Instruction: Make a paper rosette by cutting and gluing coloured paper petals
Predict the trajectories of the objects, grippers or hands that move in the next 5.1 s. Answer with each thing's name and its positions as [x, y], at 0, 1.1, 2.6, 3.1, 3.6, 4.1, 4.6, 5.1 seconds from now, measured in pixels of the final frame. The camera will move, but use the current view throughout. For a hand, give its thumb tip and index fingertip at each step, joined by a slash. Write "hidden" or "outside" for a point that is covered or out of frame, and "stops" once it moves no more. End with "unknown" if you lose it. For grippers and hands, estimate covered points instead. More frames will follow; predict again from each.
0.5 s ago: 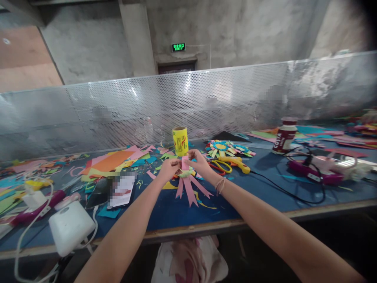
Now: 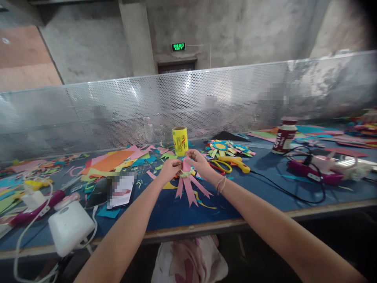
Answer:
small pink paper strip: [186, 164] [186, 164] [174, 157] [181, 162] [181, 162] [180, 162] [179, 158] [173, 155]
yellow hot glue gun: [235, 162] [235, 162] hidden [203, 144] [198, 145] [197, 146] [200, 145] [239, 159]
left hand: [180, 167]/[187, 166] [181, 168]/[188, 165] [173, 162]/[175, 160] [176, 167]/[179, 165] [176, 167]/[179, 166] [176, 165]/[179, 165] [175, 163]/[178, 160] [172, 159]/[171, 157]

